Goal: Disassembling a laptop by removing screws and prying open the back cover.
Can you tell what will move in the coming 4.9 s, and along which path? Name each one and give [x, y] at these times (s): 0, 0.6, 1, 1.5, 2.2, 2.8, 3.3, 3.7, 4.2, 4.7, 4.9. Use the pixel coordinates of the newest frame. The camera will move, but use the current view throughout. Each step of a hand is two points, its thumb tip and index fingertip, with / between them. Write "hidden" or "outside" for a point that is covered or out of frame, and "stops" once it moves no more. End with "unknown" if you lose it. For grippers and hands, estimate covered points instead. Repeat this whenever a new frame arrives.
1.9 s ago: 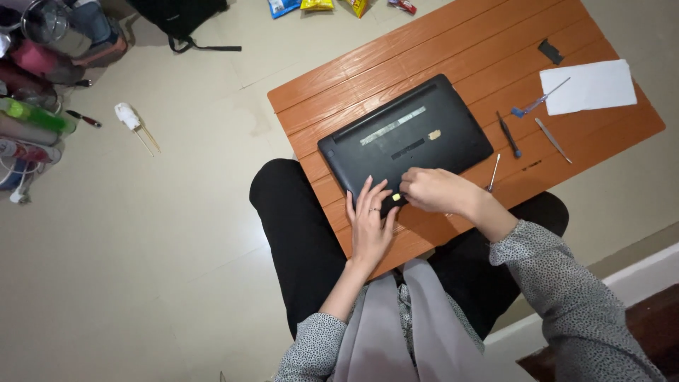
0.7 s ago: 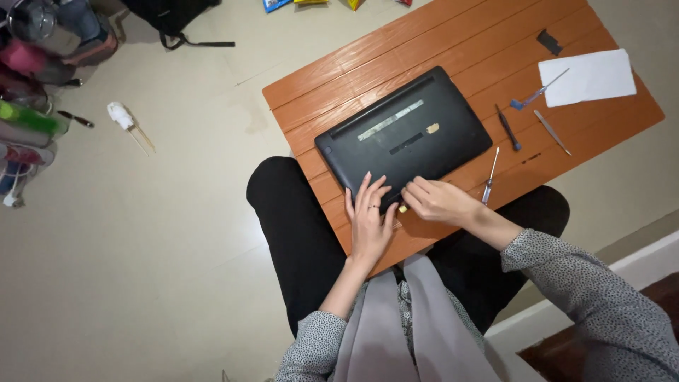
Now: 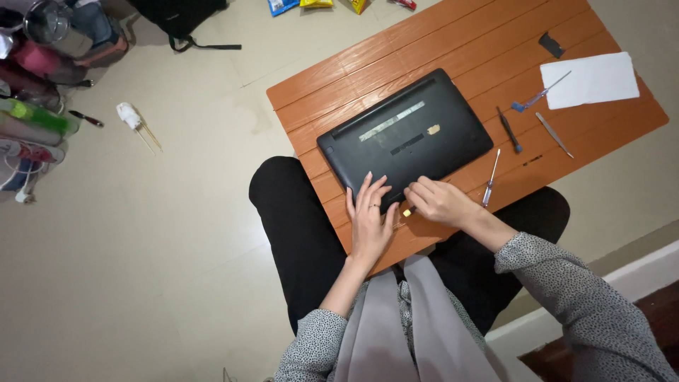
black screwdriver with yellow cap: [411, 210] [408, 199] [399, 200] [400, 198] [408, 210] [457, 196] [439, 205] [440, 205] [434, 205] [438, 203] [440, 208]
left hand: [398, 204]/[391, 188] [397, 205]/[392, 188] [398, 206]/[392, 189] [399, 207]/[393, 190] [399, 207]/[395, 190] [399, 204]/[402, 193] [400, 205]/[404, 194] [401, 205]/[406, 194] [401, 205]/[405, 194] [416, 198]/[416, 196] [416, 200]/[413, 199]
right hand: [406, 195]/[413, 192] [413, 197]/[417, 193] [412, 188]/[412, 189] [413, 188]/[412, 187] [411, 194]/[415, 194] [453, 191]/[436, 171] [423, 200]/[427, 197] [426, 199]/[428, 197] [421, 202]/[421, 196] [424, 201]/[427, 196] [421, 205]/[425, 202]

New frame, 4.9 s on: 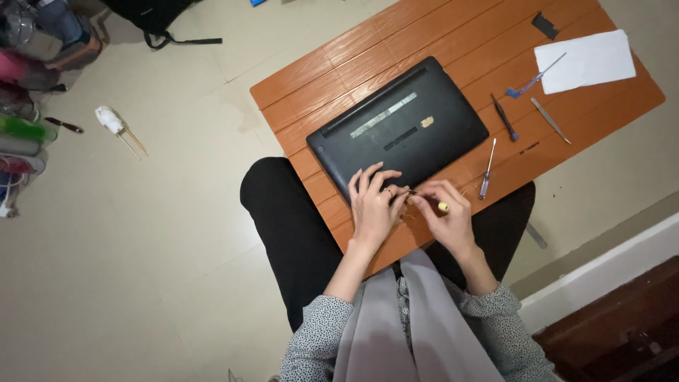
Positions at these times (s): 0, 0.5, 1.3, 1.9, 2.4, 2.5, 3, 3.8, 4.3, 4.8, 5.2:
black screwdriver with yellow cap: [432, 202] [429, 196] [430, 189] [408, 193] [401, 184] [402, 180] [398, 176] [399, 198] [442, 171] [416, 191] [399, 185]
left hand: [407, 194]/[404, 193] [405, 194]/[405, 192] [404, 193]/[401, 187] [397, 196]/[398, 190] [398, 198]/[391, 191] [398, 197]/[390, 190] [397, 198]/[390, 192] [399, 199]/[390, 192] [401, 197]/[394, 190] stops
right hand: [413, 199]/[417, 196] [420, 197]/[424, 178] [426, 194]/[416, 193] [409, 195]/[407, 189] [405, 193]/[408, 188] [407, 192]/[409, 190] [408, 191]/[414, 189] [407, 190]/[410, 188] [428, 170]/[428, 164] [408, 193]/[408, 186] [407, 192]/[408, 187]

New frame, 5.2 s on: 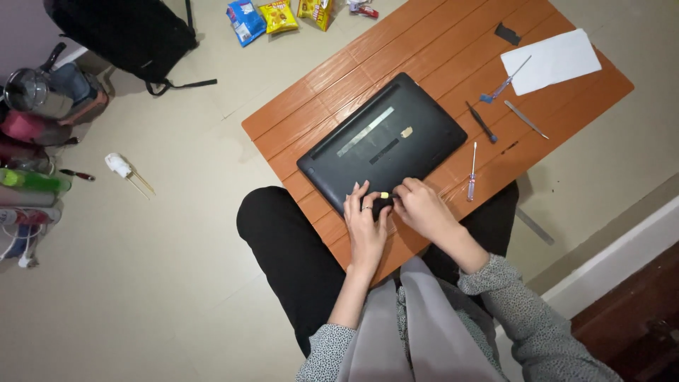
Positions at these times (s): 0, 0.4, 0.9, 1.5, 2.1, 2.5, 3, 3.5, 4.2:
black screwdriver with yellow cap: [389, 196] [385, 204] [384, 201] [386, 205] [405, 193] [436, 189] [429, 204] [421, 203] [425, 199]
right hand: [398, 202]/[399, 197] [398, 202]/[400, 204] [397, 197]/[398, 193] [396, 200]/[393, 192] [401, 191]/[408, 188] [431, 184]/[407, 180] [409, 200]/[410, 196] [403, 202]/[403, 196] [407, 204]/[402, 203]

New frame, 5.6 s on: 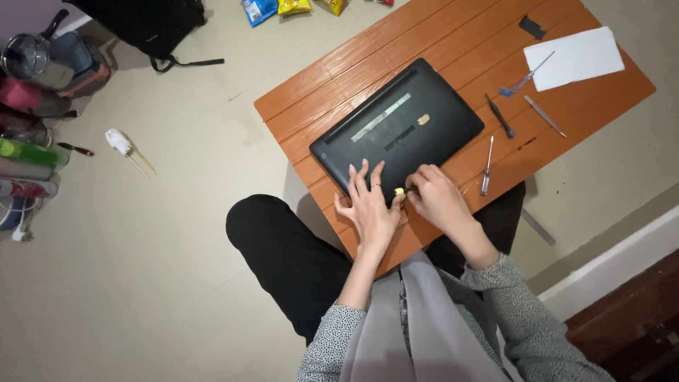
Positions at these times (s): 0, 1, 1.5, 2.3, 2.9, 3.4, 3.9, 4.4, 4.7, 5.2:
black screwdriver with yellow cap: [404, 192] [403, 202] [407, 189] [421, 212] [462, 193] [431, 205] [445, 196] [452, 193] [432, 185] [435, 186]
left hand: [402, 199]/[383, 164] [403, 201]/[383, 164] [401, 199]/[387, 165] [402, 198]/[386, 163] [404, 198]/[387, 164] [404, 200]/[388, 168] [404, 197]/[387, 167] [404, 197]/[389, 152] [409, 195]/[399, 146] [414, 194]/[404, 148]
right hand: [412, 197]/[412, 189] [409, 194]/[415, 187] [409, 196]/[414, 189] [404, 186]/[406, 185] [453, 174]/[432, 165] [410, 194]/[415, 187] [420, 195]/[422, 188] [437, 194]/[431, 182] [436, 185]/[434, 189] [435, 193]/[435, 190]

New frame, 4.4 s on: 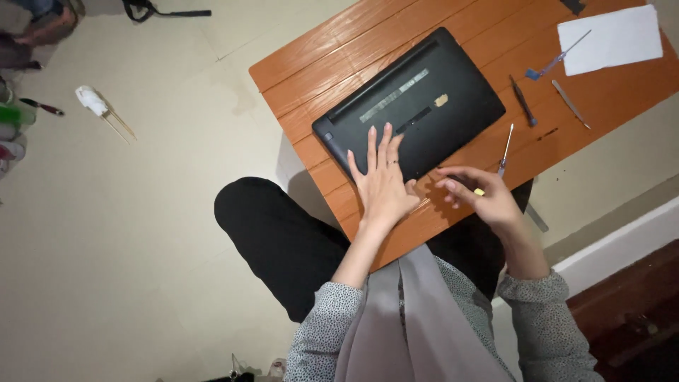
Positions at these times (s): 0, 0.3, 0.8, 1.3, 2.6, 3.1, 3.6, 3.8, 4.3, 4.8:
black screwdriver with yellow cap: [467, 187] [447, 177] [450, 178] [451, 175] [553, 79] [539, 84] [548, 79] stops
black screwdriver with blue cap: [522, 101] [522, 101] [522, 101] [522, 101] [522, 101] [528, 73] [452, 179] [453, 178] [452, 178] [443, 174]
left hand: [412, 185]/[399, 136] [417, 184]/[411, 130] [422, 182]/[416, 132] [424, 182]/[416, 132] [422, 185]/[414, 132] [424, 185]/[417, 132] stops
right hand: [448, 184]/[442, 171] [447, 174]/[445, 178] [446, 182]/[445, 179] [446, 182]/[444, 177] [549, 87]/[548, 73] [530, 84]/[535, 79] [444, 184]/[441, 178] [446, 183]/[442, 177] [447, 180]/[441, 176] [448, 170]/[453, 183]

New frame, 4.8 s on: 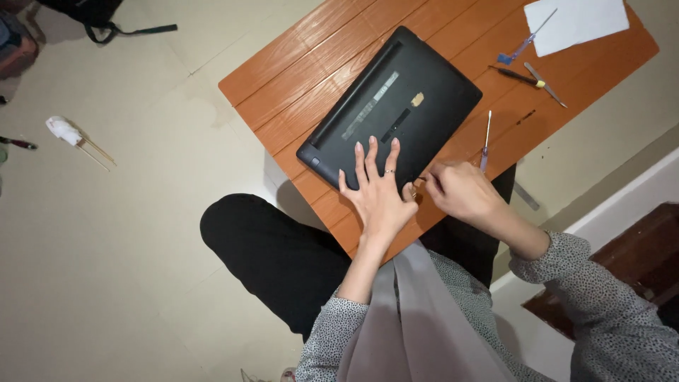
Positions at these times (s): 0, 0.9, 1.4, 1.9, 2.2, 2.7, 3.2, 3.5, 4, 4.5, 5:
black screwdriver with blue cap: [425, 179] [426, 177] [424, 176] [423, 176] [424, 175] [422, 178] [417, 175] [414, 184] [423, 178] [441, 184] [438, 180]
right hand: [430, 175]/[437, 187] [431, 181]/[437, 183] [429, 177]/[437, 179] [440, 177]/[428, 172] [440, 174]/[432, 174] [418, 184]/[422, 176] [414, 184]/[422, 175] [418, 184]/[420, 175] [422, 186]/[424, 176] [431, 185]/[431, 179] [429, 183]/[428, 178]

